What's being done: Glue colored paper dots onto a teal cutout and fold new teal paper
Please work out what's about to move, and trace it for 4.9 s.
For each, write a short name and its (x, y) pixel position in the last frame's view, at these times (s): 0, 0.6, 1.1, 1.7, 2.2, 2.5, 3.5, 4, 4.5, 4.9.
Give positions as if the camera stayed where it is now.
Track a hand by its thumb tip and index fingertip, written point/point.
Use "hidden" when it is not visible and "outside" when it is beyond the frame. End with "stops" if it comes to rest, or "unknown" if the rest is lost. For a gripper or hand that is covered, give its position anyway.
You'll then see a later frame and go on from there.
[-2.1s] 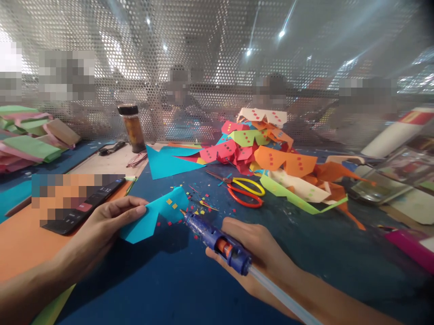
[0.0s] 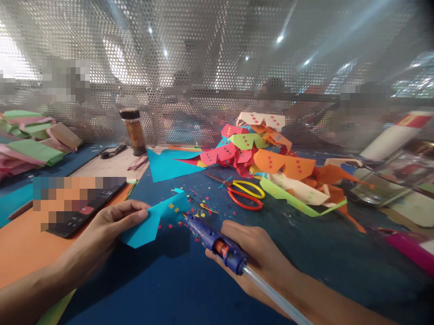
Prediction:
teal paper glasses cutout: (157, 216) (157, 216) (157, 215) (157, 215) (157, 213) (154, 211) (152, 205) stops
blue hot glue gun: (214, 243) (214, 244) (215, 242) (214, 243) (221, 240) (221, 237) (217, 212) (211, 212) stops
left hand: (153, 211)/(151, 214) (152, 212)/(151, 214) (152, 211)/(151, 214) (152, 211)/(151, 214) (151, 210)/(149, 211) (149, 208)/(149, 211) (145, 204)/(144, 206) stops
right hand: (212, 251)/(226, 257) (213, 249)/(225, 256) (212, 249)/(226, 257) (215, 251)/(228, 257) (217, 249)/(234, 258) (217, 247)/(231, 254) (211, 223)/(217, 233) (207, 226)/(215, 233) (204, 225)/(211, 229) (205, 226)/(211, 228)

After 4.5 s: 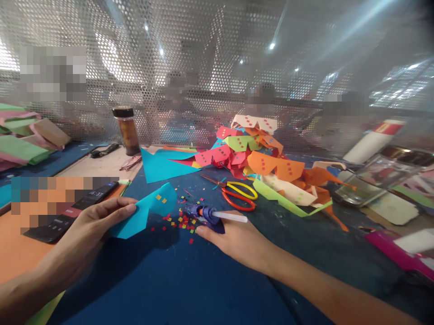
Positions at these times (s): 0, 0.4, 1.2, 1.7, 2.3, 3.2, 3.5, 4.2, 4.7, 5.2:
teal paper glasses cutout: (145, 208) (146, 207) (146, 206) (146, 208) (144, 214) (146, 219) (144, 217) (143, 215) stops
blue hot glue gun: (203, 214) (204, 214) (211, 224) (206, 237) (204, 264) (203, 269) (204, 268) (204, 257) (204, 257) (202, 261)
right hand: (198, 227)/(205, 230) (200, 227)/(205, 229) (204, 233)/(213, 246) (204, 245)/(215, 251) (209, 259)/(217, 255) (218, 244)/(221, 256) (216, 249)/(221, 256) (213, 248)/(218, 250) stops

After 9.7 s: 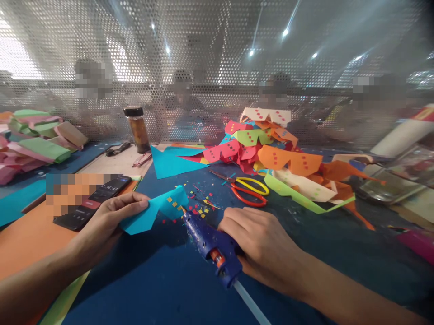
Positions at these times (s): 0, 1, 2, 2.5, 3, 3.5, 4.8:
teal paper glasses cutout: (157, 207) (161, 214) (176, 226) (162, 211) stops
blue hot glue gun: (212, 247) (239, 200) (240, 198) (222, 226) (218, 227) stops
left hand: (150, 202)/(148, 208) (157, 208)/(154, 213) (182, 215)/(175, 227) (166, 202)/(160, 208) stops
right hand: (223, 239)/(228, 244) (224, 209)/(233, 219) (226, 214)/(230, 225) (216, 234)/(226, 240) (217, 237)/(224, 241) (219, 238)/(225, 244) (220, 240)/(226, 246)

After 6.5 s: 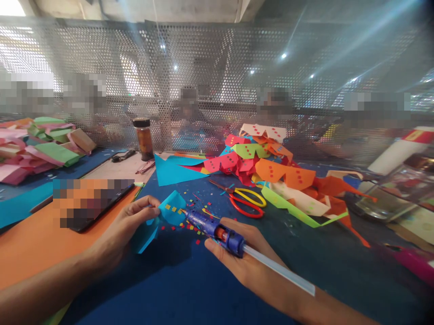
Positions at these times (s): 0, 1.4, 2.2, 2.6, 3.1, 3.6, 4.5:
teal paper glasses cutout: (162, 215) (162, 215) (161, 211) (161, 211) (161, 212) (162, 215) (170, 233)
blue hot glue gun: (215, 232) (217, 230) (214, 233) (215, 233) (216, 231) (218, 225) (232, 209)
left hand: (164, 208)/(157, 212) (164, 208)/(158, 213) (163, 207)/(156, 211) (163, 207)/(157, 211) (163, 206)/(157, 212) (164, 208)/(158, 213) (172, 222)/(167, 228)
right hand: (209, 239)/(214, 249) (211, 236)/(214, 249) (209, 244)/(213, 256) (210, 241)/(214, 256) (210, 239)/(210, 245) (209, 241)/(210, 238) (215, 223)/(217, 228)

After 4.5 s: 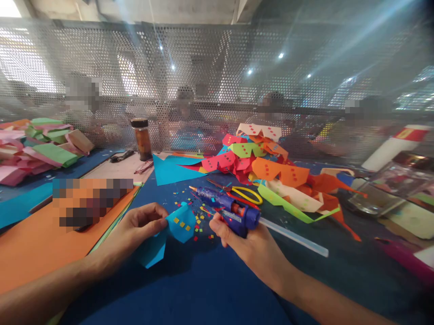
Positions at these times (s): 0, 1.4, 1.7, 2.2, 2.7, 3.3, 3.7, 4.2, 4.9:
teal paper glasses cutout: (168, 229) (192, 221) (191, 219) (182, 205) (184, 208) stops
blue hot glue gun: (228, 206) (238, 194) (238, 193) (207, 238) stops
left hand: (170, 219)/(165, 225) (172, 218)/(172, 216) (170, 213)/(166, 222) (167, 207)/(163, 213) stops
right hand: (211, 219)/(214, 224) (220, 206)/(223, 212) (220, 204)/(222, 211) (200, 246)/(212, 251) (207, 251)/(215, 255) (204, 249)/(212, 254) (205, 249)/(212, 255) (202, 251)/(214, 256) (208, 251)/(217, 255)

